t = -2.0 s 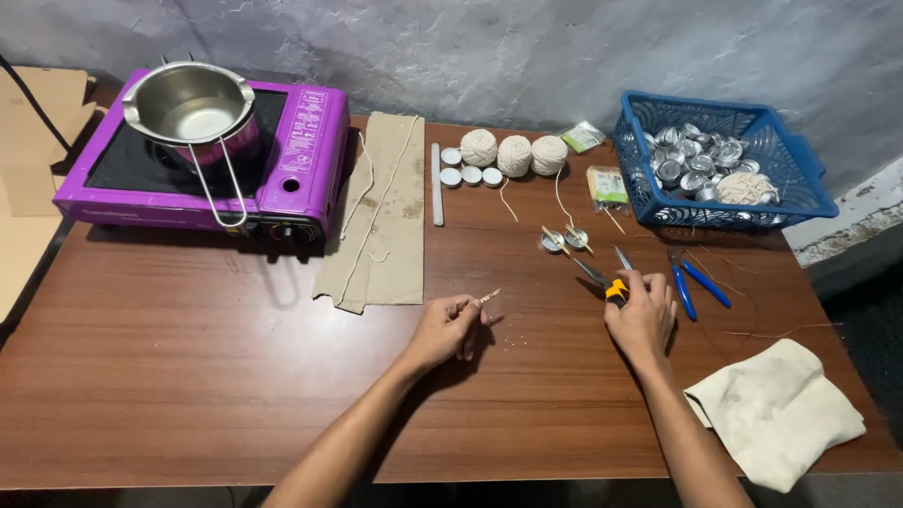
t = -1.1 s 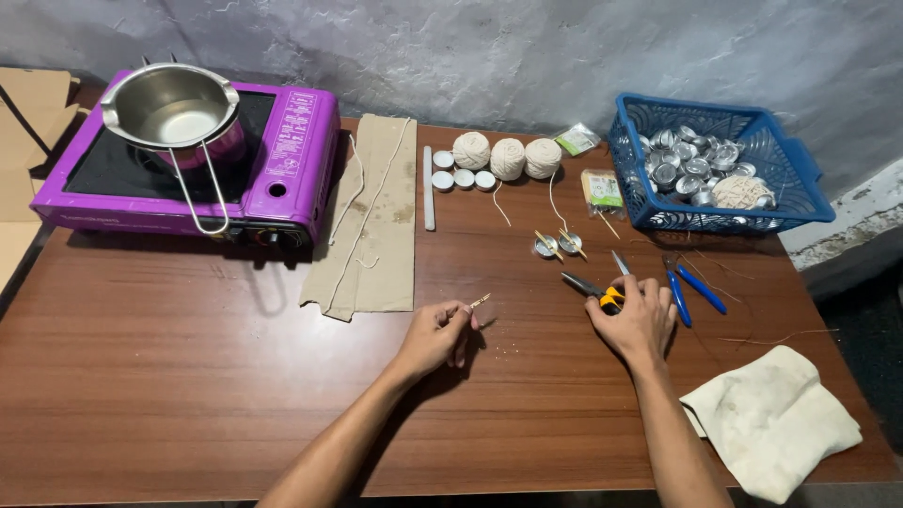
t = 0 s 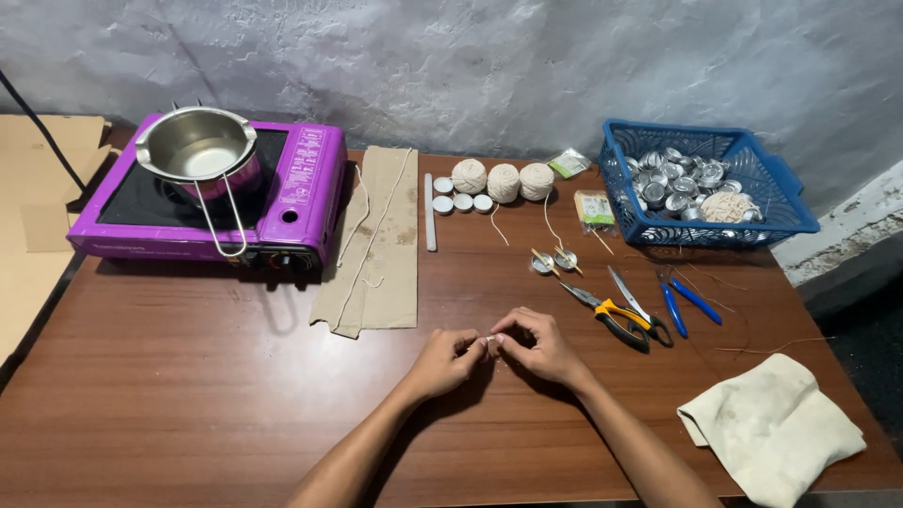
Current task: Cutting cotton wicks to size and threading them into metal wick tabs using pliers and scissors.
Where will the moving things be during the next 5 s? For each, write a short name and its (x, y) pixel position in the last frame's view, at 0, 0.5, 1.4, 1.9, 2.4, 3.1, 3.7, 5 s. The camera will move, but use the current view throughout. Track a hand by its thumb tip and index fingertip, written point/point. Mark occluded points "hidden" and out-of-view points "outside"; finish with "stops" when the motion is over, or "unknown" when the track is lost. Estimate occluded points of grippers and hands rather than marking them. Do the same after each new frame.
yellow and black needle-nose pliers: (605, 310) (605, 310) (605, 310) (605, 310) (605, 310) (601, 310) (591, 308) (539, 341)
right hand: (498, 335)/(493, 331) (498, 335)/(496, 336) (496, 339)/(494, 338) (496, 339)/(494, 338) (495, 341)/(495, 341) (599, 321)/(612, 306) (586, 318)/(604, 326) (531, 360)/(556, 361)

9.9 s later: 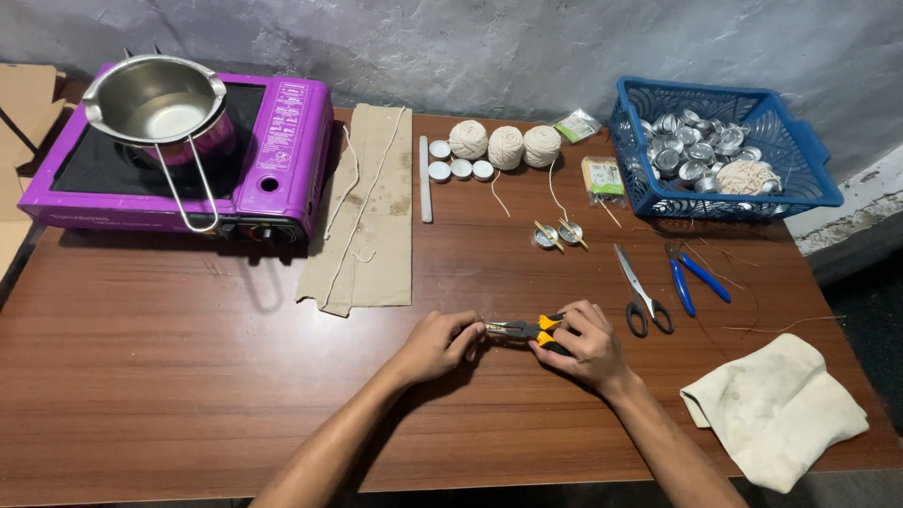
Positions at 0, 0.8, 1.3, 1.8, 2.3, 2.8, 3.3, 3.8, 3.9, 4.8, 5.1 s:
yellow and black needle-nose pliers: (542, 330) (541, 329) (542, 331) (541, 326) (543, 326) (541, 327) (547, 325) (548, 324) (549, 324) (555, 315) (545, 328)
right hand: (532, 339)/(559, 347) (533, 339)/(557, 346) (533, 339)/(557, 347) (532, 338)/(557, 344) (532, 337)/(556, 344) (530, 338)/(555, 344) (538, 335)/(562, 342) (538, 335)/(565, 341) (540, 334)/(566, 343) (543, 327)/(566, 337) (557, 341)/(536, 343)

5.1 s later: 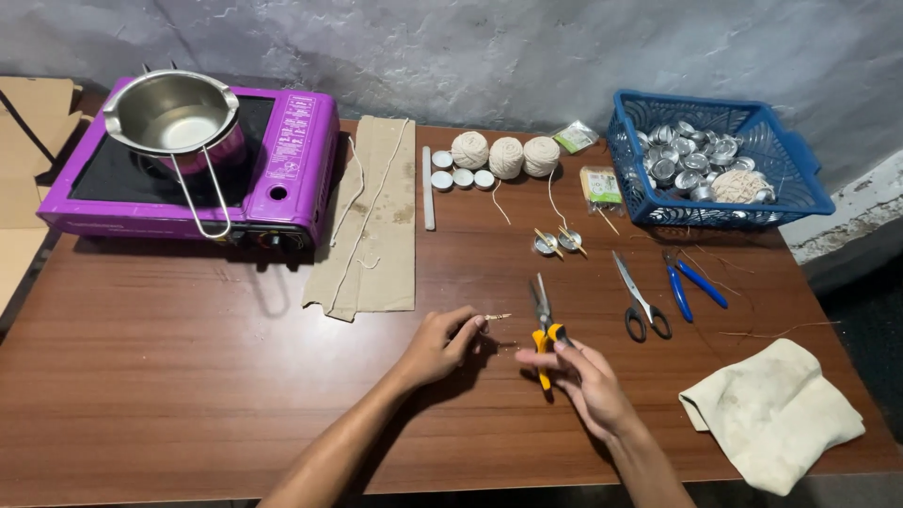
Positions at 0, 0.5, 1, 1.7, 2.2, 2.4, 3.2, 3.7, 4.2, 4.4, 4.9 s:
yellow and black needle-nose pliers: (546, 332) (557, 331) (526, 295) (499, 330) (523, 302) (521, 302) (520, 299) (530, 292) (524, 296) (526, 294) (519, 300)
short cotton wick piece: (495, 317) (499, 322) (494, 325) (485, 325) (497, 324) (498, 324) (498, 325) (501, 324) (501, 327) (502, 326) (474, 288)
left hand: (481, 319)/(482, 337) (484, 324)/(483, 342) (481, 325)/(482, 344) (483, 327)/(480, 346) (486, 324)/(487, 343) (488, 325)/(485, 344) (487, 327)/(486, 345) (489, 325)/(486, 342) (498, 337)/(498, 342) (495, 334)/(495, 338) (459, 299)/(468, 313)
right hand: (558, 344)/(537, 346) (536, 353)/(536, 343) (509, 331)/(512, 324) (496, 339)/(515, 338) (508, 327)/(539, 336) (507, 327)/(541, 338) (504, 327)/(515, 327) (509, 321)/(538, 336) (506, 329)/(544, 333) (507, 325)/(544, 330) (532, 310)/(532, 337)

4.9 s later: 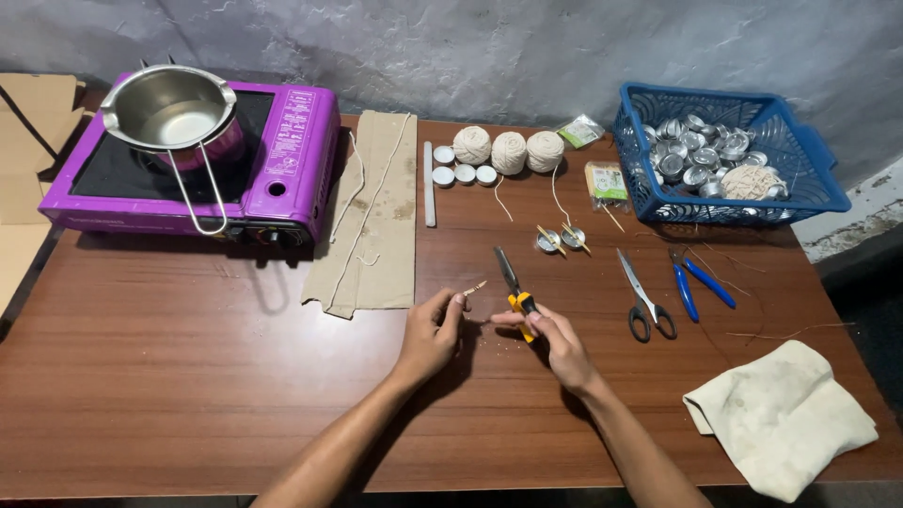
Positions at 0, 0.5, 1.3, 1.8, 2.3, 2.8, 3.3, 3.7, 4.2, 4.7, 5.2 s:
yellow and black needle-nose pliers: (519, 301) (497, 327) (498, 326) (512, 354) (516, 361) (514, 361) (517, 361) (523, 358) (537, 343) (557, 311) (559, 312)
short cotton wick piece: (474, 288) (466, 286) (471, 289) (491, 310) stops
left hand: (459, 299)/(468, 313) (456, 295)/(464, 310) (464, 295)/(474, 314) (477, 314)/(484, 338) (480, 319)/(486, 344) (479, 318)/(484, 344) (481, 318)/(480, 343) (483, 320)/(481, 343) (478, 317)/(483, 330) stops
right hand: (533, 311)/(532, 338) (512, 327)/(513, 352) (507, 328)/(504, 349) (514, 378)/(516, 364) (519, 388)/(509, 382) (517, 397)/(509, 384) (525, 394)/(500, 378) (528, 397)/(523, 378) (537, 373)/(523, 358) (554, 327)/(559, 304) (510, 324)/(507, 305)

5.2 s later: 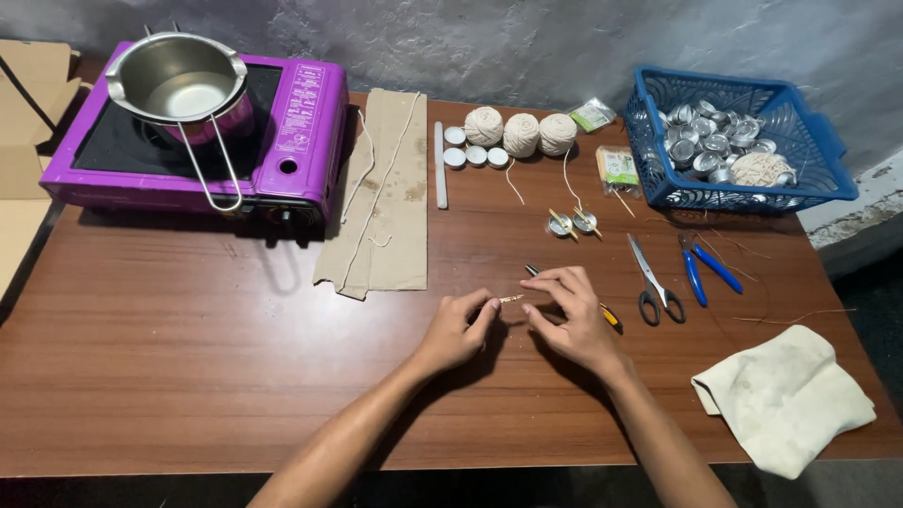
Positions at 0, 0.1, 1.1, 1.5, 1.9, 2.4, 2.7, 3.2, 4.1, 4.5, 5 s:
right hand: (526, 308)/(523, 289) (516, 307)/(514, 291) (513, 305)/(512, 298) (513, 305)/(512, 301) (515, 301)/(513, 298) (517, 305)/(516, 295) (515, 305)/(517, 301) stops

